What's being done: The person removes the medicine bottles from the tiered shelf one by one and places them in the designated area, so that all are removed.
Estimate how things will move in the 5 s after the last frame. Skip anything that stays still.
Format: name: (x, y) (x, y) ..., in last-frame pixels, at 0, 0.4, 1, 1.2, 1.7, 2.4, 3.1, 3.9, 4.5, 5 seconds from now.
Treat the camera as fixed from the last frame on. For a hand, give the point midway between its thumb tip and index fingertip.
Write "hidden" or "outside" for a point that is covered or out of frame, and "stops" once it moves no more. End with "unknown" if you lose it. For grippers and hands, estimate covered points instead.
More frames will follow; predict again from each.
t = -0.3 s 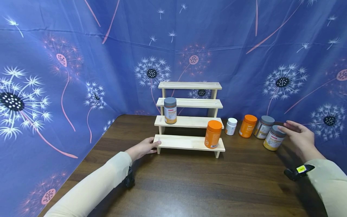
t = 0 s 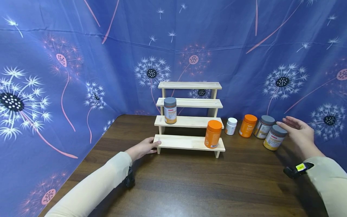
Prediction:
right hand: (287, 118) (286, 116) (277, 109) (273, 107) (262, 104) (249, 103) (238, 102) (224, 100) (211, 98) (201, 97)

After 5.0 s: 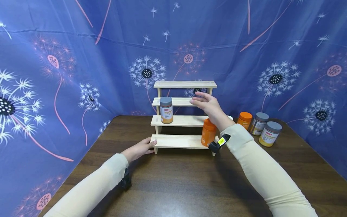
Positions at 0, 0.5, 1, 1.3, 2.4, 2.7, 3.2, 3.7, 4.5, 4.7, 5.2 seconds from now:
gray-lidded bottle with white and amber label: (166, 110) (166, 110) (166, 110) (166, 110) (166, 111) (166, 112) (161, 110) (167, 109) (183, 100) (187, 100) (199, 98)
right hand: (196, 96) (183, 98) (173, 102) (169, 105) (169, 106) (168, 107) (165, 105) (171, 103) (188, 94) (192, 93) (204, 91)

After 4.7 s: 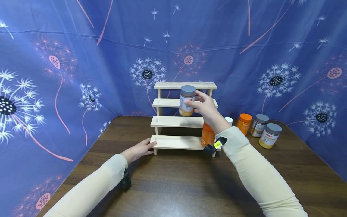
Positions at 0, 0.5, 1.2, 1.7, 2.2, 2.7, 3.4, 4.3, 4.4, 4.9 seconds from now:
gray-lidded bottle with white and amber label: (187, 101) (198, 99) (218, 100) (230, 108) (236, 116) (243, 125) (249, 134) stops
right hand: (192, 94) (204, 92) (224, 94) (238, 101) (243, 110) (252, 120) (258, 130) (259, 131) (259, 130) (259, 123)

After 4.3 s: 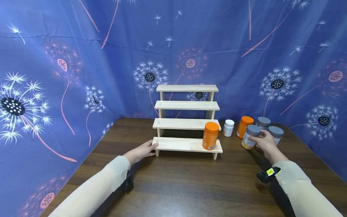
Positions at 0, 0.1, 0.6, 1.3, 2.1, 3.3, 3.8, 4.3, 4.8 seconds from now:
right hand: (260, 134) (260, 132) (260, 126) (260, 115) (247, 115) (228, 123) (217, 128) (213, 131) (213, 131)

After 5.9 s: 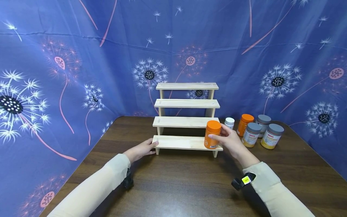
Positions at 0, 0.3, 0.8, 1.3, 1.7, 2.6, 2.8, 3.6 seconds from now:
orange bottle: (213, 134) (217, 134) (223, 134) (230, 133) (232, 134) (234, 134) (234, 133) hidden
right hand: (216, 129) (221, 127) (227, 128) (235, 126) (237, 128) stops

